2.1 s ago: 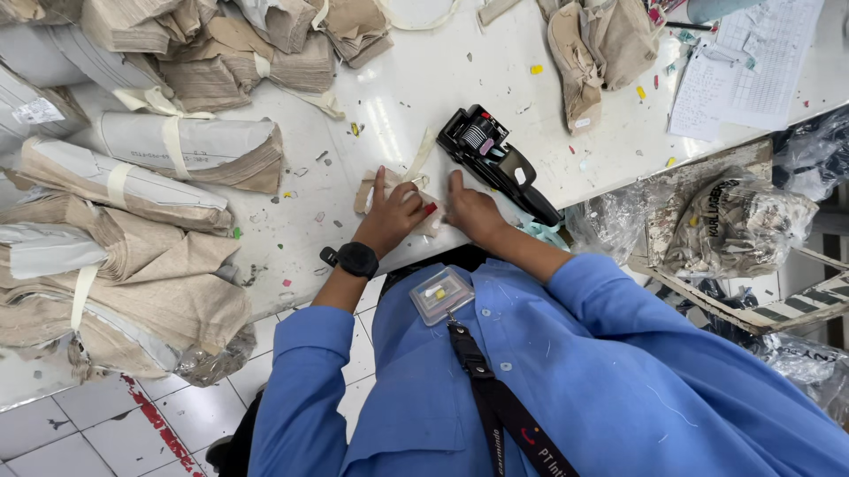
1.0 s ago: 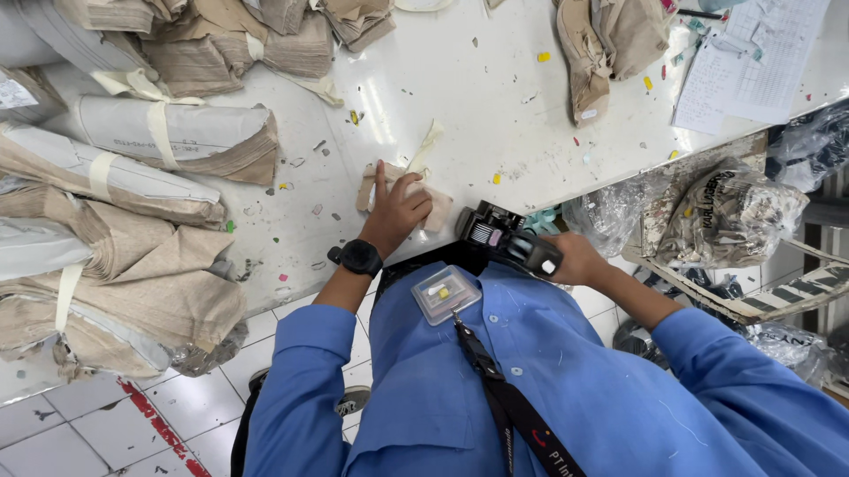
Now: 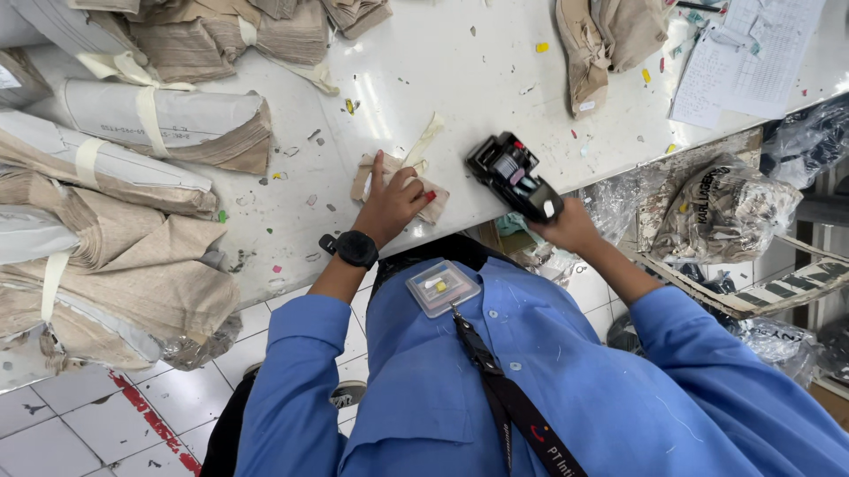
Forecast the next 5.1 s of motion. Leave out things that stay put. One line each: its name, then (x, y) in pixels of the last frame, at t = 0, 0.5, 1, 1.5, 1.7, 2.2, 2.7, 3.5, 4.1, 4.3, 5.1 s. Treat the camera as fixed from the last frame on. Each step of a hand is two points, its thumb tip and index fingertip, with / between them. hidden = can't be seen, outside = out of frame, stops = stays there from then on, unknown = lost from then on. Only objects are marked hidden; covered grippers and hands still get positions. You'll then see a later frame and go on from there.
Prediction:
black handheld label gun: (515, 178) (513, 151) (513, 151) (513, 151) (513, 151) (513, 151) (509, 143) stops
small tied beige fabric bundle: (401, 188) (398, 190) (397, 191) (398, 190) (395, 190) (396, 189) (396, 190) (409, 200) (405, 196) (400, 197) (417, 196)
left hand: (426, 198)/(421, 199) (427, 199)/(417, 203) (427, 200)/(425, 197) (426, 196)/(421, 196) (426, 198)/(417, 200) (424, 198)/(417, 200) (434, 196)/(429, 200) (403, 188)/(404, 175) (395, 199)/(373, 185) (420, 219)/(388, 193) (391, 184)/(394, 178)
right hand: (518, 224)/(539, 222) (440, 205)/(440, 205) (452, 200)/(452, 195) (460, 227)/(462, 217) (442, 218)/(443, 211) (435, 205)/(440, 201) (514, 191)/(561, 145) (434, 226)/(426, 227) (415, 224)/(437, 195) (427, 208)/(433, 190) (503, 230)/(518, 213)

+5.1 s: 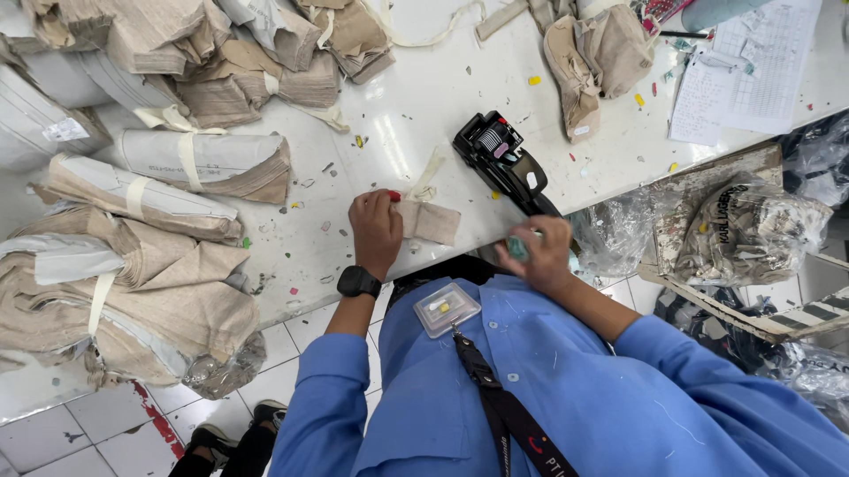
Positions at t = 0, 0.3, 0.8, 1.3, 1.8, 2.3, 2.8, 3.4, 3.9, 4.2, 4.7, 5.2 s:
black handheld label gun: (504, 163) (500, 157) (499, 236) (518, 242) (504, 241) (503, 245) (517, 245) (494, 243) (514, 250) (507, 249) (497, 246) (500, 246)
left hand: (392, 208)/(395, 202) (435, 217)/(435, 219) (435, 212)/(433, 214) (433, 212)/(427, 218) (435, 213)/(431, 218) (435, 214)/(430, 216) (437, 215)/(429, 218) (433, 213)/(428, 218) (432, 219)/(426, 221) (433, 216)/(425, 221) (433, 218)/(431, 216) (430, 211)/(424, 220)
right hand: (499, 246)/(512, 230) (498, 206)/(520, 181) (528, 266)/(534, 245) (556, 269)/(555, 249) (537, 270)/(534, 248) (534, 276)/(540, 255) (552, 274)/(558, 259) (520, 275)/(525, 257) (545, 282)/(554, 265) (536, 283)/(539, 262) (522, 277)/(518, 247) (529, 279)/(533, 261)

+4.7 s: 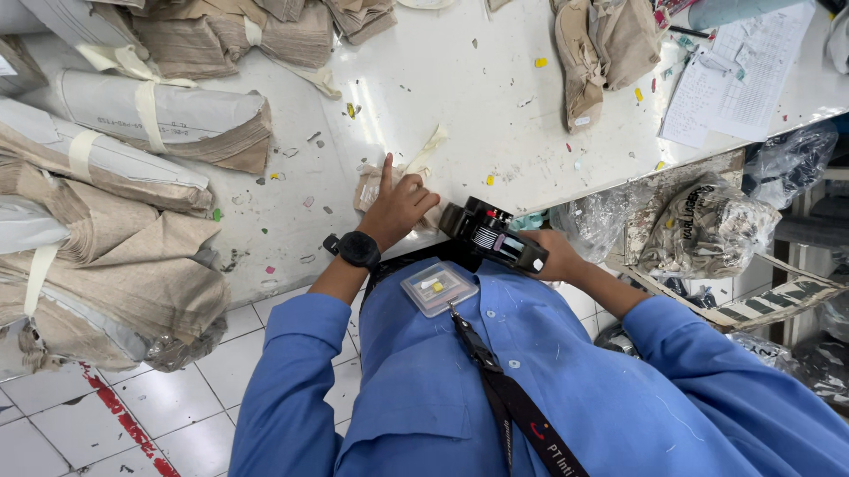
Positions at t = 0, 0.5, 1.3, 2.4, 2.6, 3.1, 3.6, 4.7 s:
black handheld label gun: (494, 236) (496, 236) (501, 234) (505, 238) (499, 235) (495, 237) (518, 236) (511, 238)
right hand: (517, 269)/(514, 237) (522, 271)/(527, 252) (517, 268)/(526, 255) (522, 277)/(530, 256) (511, 270)/(525, 253) (519, 273)/(527, 254) (539, 273)/(555, 261) (530, 273)/(542, 258)

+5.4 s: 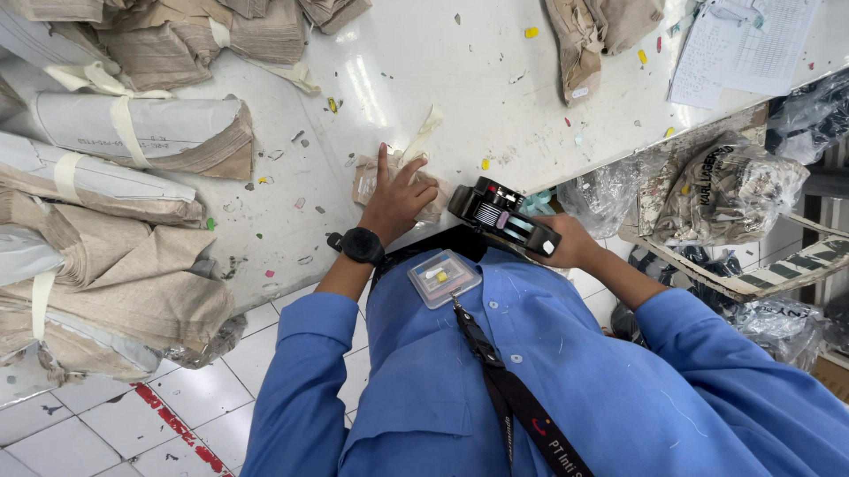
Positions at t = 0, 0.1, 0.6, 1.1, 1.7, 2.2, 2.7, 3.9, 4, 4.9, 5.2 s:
black handheld label gun: (503, 220) (487, 213) (514, 221) (576, 312) (542, 242) (563, 223) (556, 209) (560, 221) (563, 222) (553, 215) (550, 223)
left hand: (431, 192)/(430, 195) (428, 192)/(430, 194) (428, 193)/(431, 175) (548, 308)/(548, 187) (558, 305)/(512, 218) (575, 273)/(527, 187) (568, 255)/(524, 174) (574, 265)/(530, 191) (571, 259)/(533, 194) (565, 266)/(521, 192) (561, 274)/(519, 200)
right hand: (520, 254)/(534, 239) (509, 247)/(522, 231) (539, 257)/(553, 243) (689, 322)/(566, 227) (639, 255)/(594, 252) (692, 220)/(629, 220) (663, 202)/(619, 210) (669, 230)/(622, 217) (673, 225)/(617, 233) (657, 206)/(615, 239) (667, 241)/(608, 227)

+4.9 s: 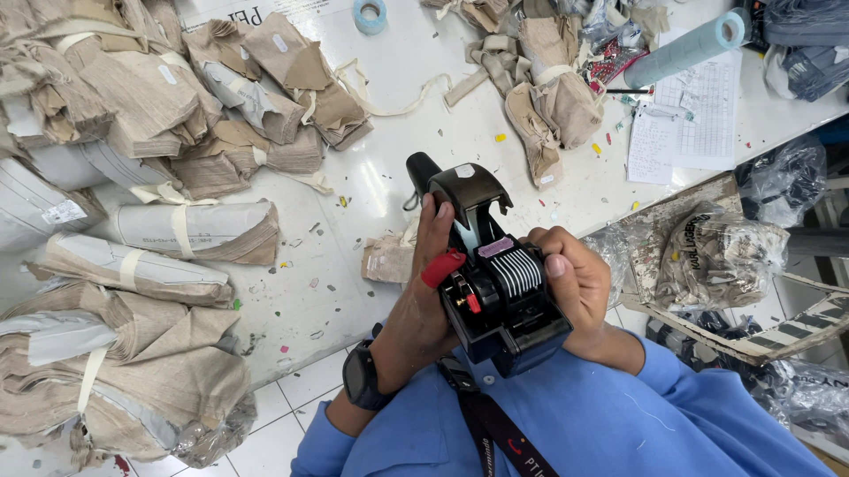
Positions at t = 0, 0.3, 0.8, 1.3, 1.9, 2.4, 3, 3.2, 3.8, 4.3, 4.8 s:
black handheld label gun: (492, 268) (491, 272) (486, 272) (488, 291) (493, 184) (493, 192) stops
small tied beige fabric bundle: (389, 260) (389, 260) (389, 260) (389, 260) (408, 271) (406, 272) (397, 281) (393, 281) (394, 277) (398, 281) (395, 285)
left hand: (508, 305)/(460, 251) (505, 310)/(461, 257) (502, 312)/(457, 254) (498, 361)/(466, 256) (387, 272)/(363, 261) (420, 293)/(411, 286) (380, 295)/(382, 287) (409, 279)/(402, 264) (409, 271)/(408, 262) (404, 270)/(401, 265) (346, 274)/(349, 274)
right hand: (555, 256)/(539, 283) (558, 277)/(530, 273) (538, 277)/(514, 270) (547, 308)/(530, 172) (493, 215)/(532, 202) (426, 274)/(420, 245) (421, 268)/(414, 250) (419, 263)/(417, 263) (431, 273)/(432, 270) (414, 277)/(410, 264) (436, 273)/(447, 284)

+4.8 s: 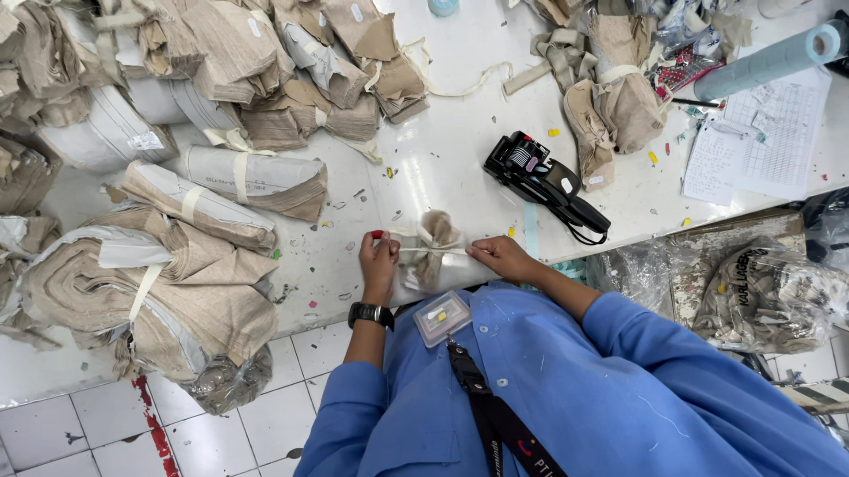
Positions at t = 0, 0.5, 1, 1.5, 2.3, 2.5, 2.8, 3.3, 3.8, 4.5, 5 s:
small tied beige fabric bundle: (431, 250) (423, 242) (430, 259) (432, 248) (417, 248) (406, 248) (407, 193) outside stops
tied beige fabric roll with grey paper cover: (255, 182) (255, 182) (255, 182) (255, 182) (255, 182) (255, 182) (255, 182) (255, 182) (308, 184) (377, 206) (341, 213)
left hand: (385, 235)/(388, 235) (397, 224)/(402, 219) (425, 251)/(425, 247) (428, 261)/(420, 249) (406, 243)/(402, 240) (388, 244)/(379, 238) (384, 211)/(375, 203) (322, 195)/(306, 176) (340, 185)/(328, 151) (380, 203)/(378, 188) (329, 208)/(348, 200)
right hand: (471, 248)/(481, 261) (427, 241)/(421, 233) (436, 250)/(446, 263) (435, 252)/(447, 255) (436, 252)/(439, 251) (439, 246)/(438, 237) (411, 219)/(417, 186) outside (377, 194)/(376, 172) (394, 199)/(387, 157) (496, 132)/(497, 156)

